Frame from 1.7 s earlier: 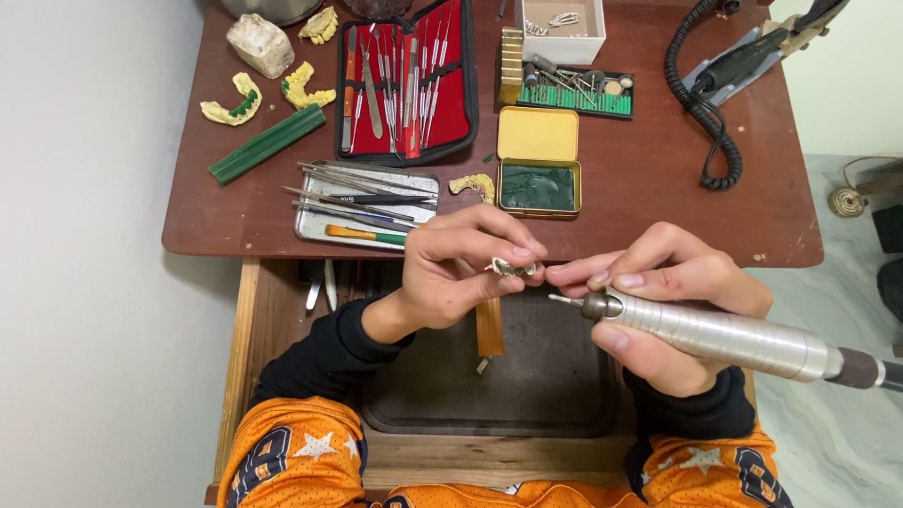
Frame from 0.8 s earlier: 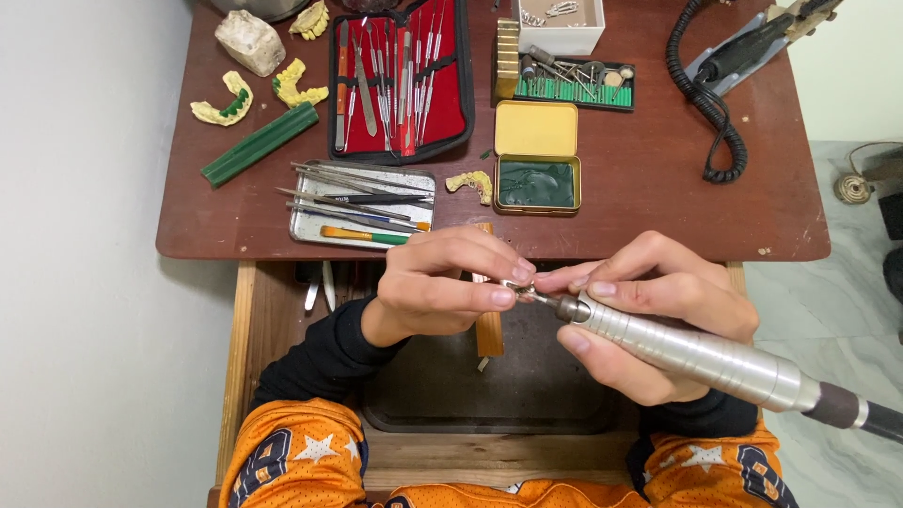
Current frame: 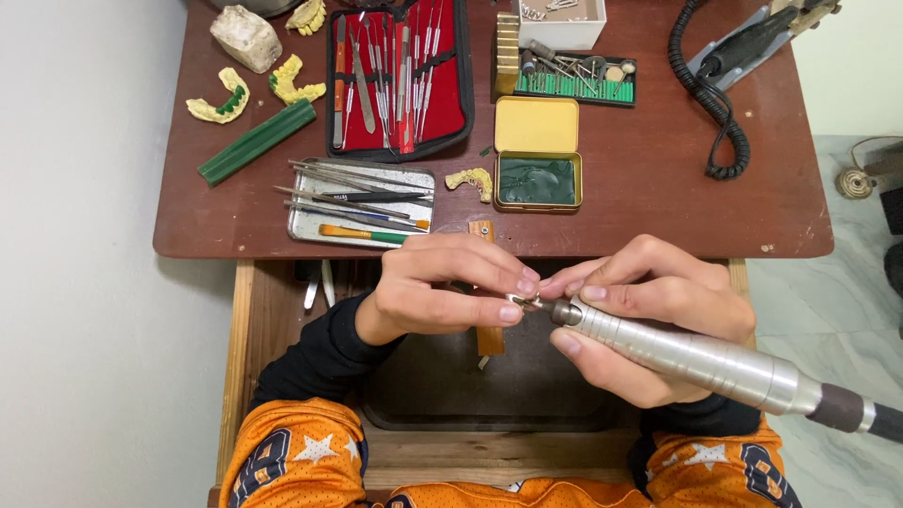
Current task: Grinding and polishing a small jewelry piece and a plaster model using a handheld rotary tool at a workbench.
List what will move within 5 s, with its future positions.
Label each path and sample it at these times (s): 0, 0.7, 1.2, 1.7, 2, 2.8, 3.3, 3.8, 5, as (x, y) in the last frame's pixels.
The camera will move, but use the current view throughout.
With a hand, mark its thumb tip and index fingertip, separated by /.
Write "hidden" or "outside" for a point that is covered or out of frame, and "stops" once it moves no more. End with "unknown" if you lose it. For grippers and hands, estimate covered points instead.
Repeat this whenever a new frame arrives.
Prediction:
right hand: (556, 336)/(590, 305) (559, 345)/(590, 306) (557, 346)/(588, 312) (558, 339)/(586, 304) (562, 340)/(593, 305) (560, 333)/(596, 302) (555, 340)/(587, 308) (556, 341)/(588, 310) (572, 346)/(603, 306)

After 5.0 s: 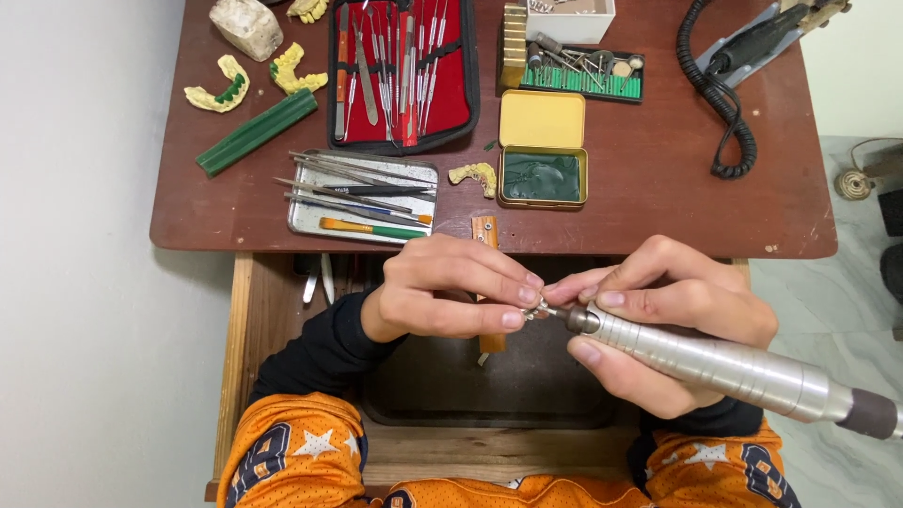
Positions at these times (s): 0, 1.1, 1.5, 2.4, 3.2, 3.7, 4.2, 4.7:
silver rotary tool handpiece: (701, 361) (694, 331) (695, 319) (705, 313) (713, 318) (727, 328) (734, 342) (735, 352)
right hand: (578, 344)/(611, 305) (569, 331)/(606, 304) (571, 328)/(601, 297) (595, 331)/(619, 290) (598, 337)/(620, 291) (615, 347)/(637, 301) (625, 357)/(649, 311) (631, 365)/(652, 317)

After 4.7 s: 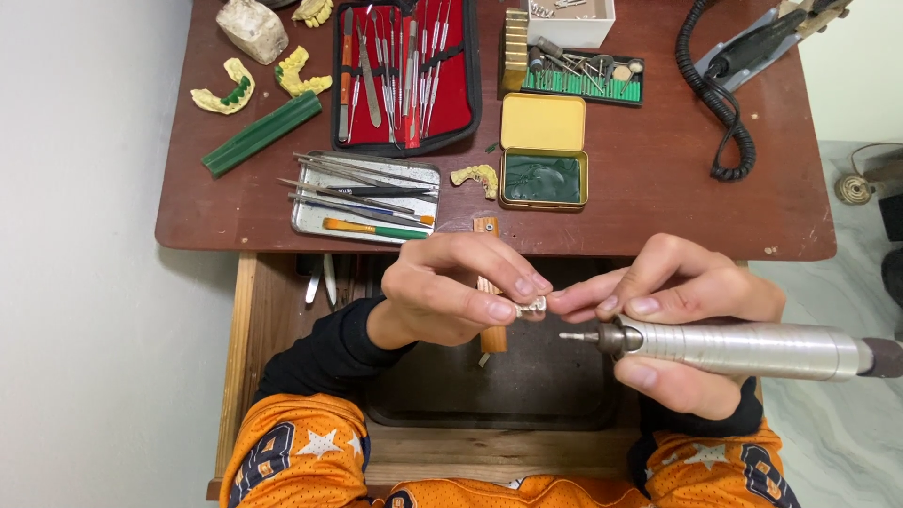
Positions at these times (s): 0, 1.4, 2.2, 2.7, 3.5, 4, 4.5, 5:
silver rotary tool handpiece: (732, 349) (722, 373) (725, 369) (725, 363) (721, 359) (718, 354) (719, 329) (756, 310)
small silver jewelry piece: (531, 306) (526, 292) (523, 289) (524, 296) (522, 299) (520, 303) (527, 309) (521, 264)
left hand: (518, 313)/(508, 312) (524, 324)/(531, 259) (526, 318)/(519, 261) (532, 314)/(511, 284) (540, 323)/(512, 282) (538, 327)/(505, 283) (546, 327)/(511, 294) (528, 227)/(549, 224)
right hand: (630, 362)/(651, 314) (622, 388)/(636, 334) (627, 384)/(641, 329) (631, 376)/(648, 325) (620, 372)/(638, 320) (623, 368)/(639, 320) (635, 341)/(650, 295) (669, 313)/(692, 273)

